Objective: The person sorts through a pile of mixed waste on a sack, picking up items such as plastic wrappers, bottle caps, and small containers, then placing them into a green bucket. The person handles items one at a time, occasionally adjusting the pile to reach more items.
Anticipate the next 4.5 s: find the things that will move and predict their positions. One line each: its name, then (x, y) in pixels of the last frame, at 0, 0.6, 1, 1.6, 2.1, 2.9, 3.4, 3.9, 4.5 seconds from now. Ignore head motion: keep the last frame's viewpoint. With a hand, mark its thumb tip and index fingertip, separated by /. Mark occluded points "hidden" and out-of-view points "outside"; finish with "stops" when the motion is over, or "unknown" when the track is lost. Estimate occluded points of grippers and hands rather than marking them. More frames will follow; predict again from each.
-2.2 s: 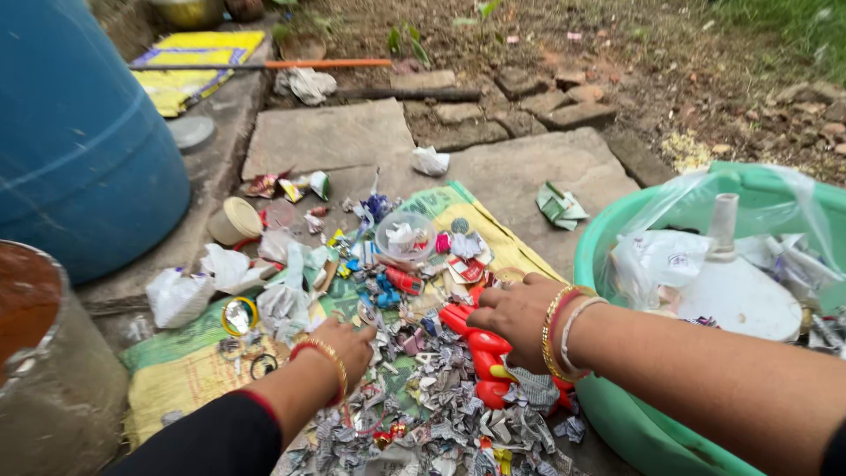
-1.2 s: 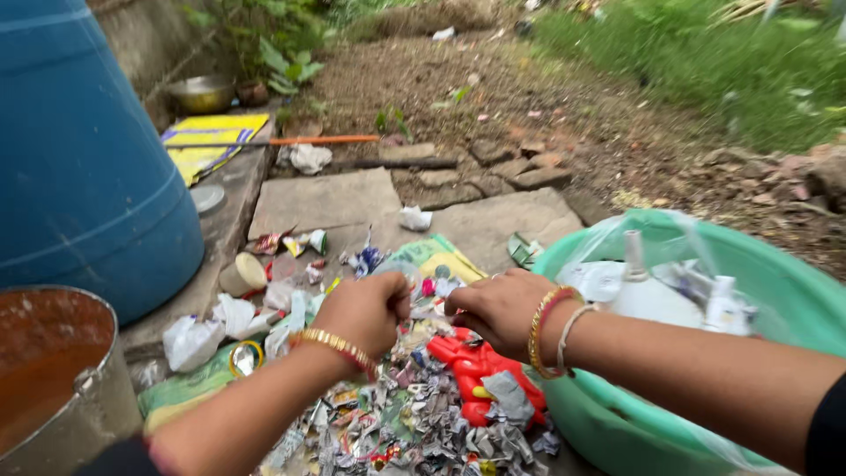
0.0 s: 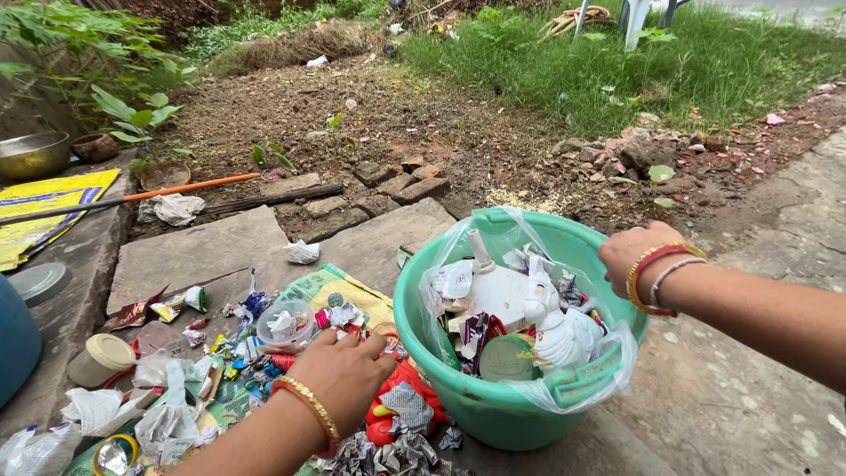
cream plastic clothespin: hidden hidden hidden hidden hidden hidden hidden (271, 321) (378, 301)
left hand: (362, 394)/(376, 373) (320, 405)/(335, 386) (232, 461)/(253, 433) outside outside (325, 417)/(335, 407) (301, 436)/(304, 429) (243, 341)/(247, 338) (346, 314)/(350, 306)
right hand: (619, 283)/(624, 275) (550, 252)/(546, 243) (432, 282)/(397, 264) (337, 380)/(312, 370) (378, 347)/(346, 328) (372, 355)/(348, 330) (374, 347)/(347, 325) (339, 346)/(316, 297) (400, 327)/(396, 291)

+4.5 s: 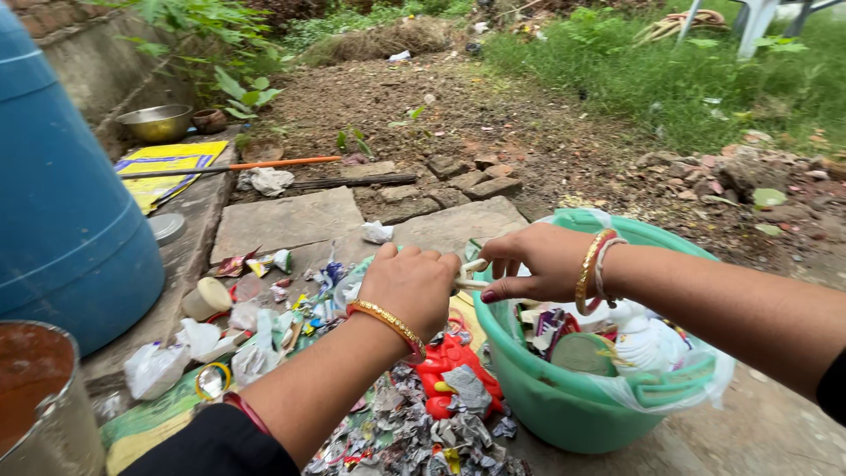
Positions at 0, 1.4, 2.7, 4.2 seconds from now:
left hand: (441, 282)/(444, 276) (376, 322)/(383, 315) (295, 420)/(306, 413) (365, 293)/(362, 283)
right hand: (491, 301)/(486, 269) (480, 247)/(473, 217) (380, 317)/(362, 291) (420, 278)/(416, 265)

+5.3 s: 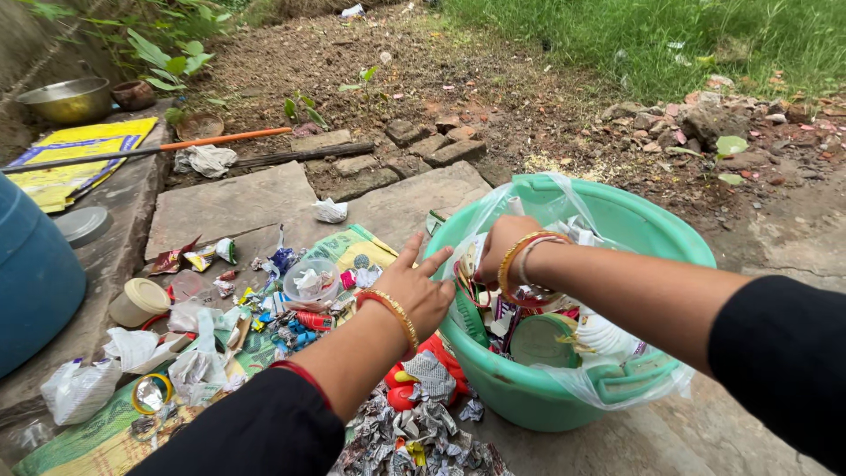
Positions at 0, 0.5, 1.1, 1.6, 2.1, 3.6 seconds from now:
left hand: (444, 300)/(437, 287) (443, 303)/(438, 283) (444, 306)/(449, 279) (334, 336)/(354, 302) (172, 440)/(209, 391) outside/(207, 472)
right hand: (480, 279)/(492, 277) (463, 299)/(476, 294) (486, 309)/(485, 289) (446, 281)/(464, 261) (383, 317)/(395, 301) (308, 400)/(291, 381)

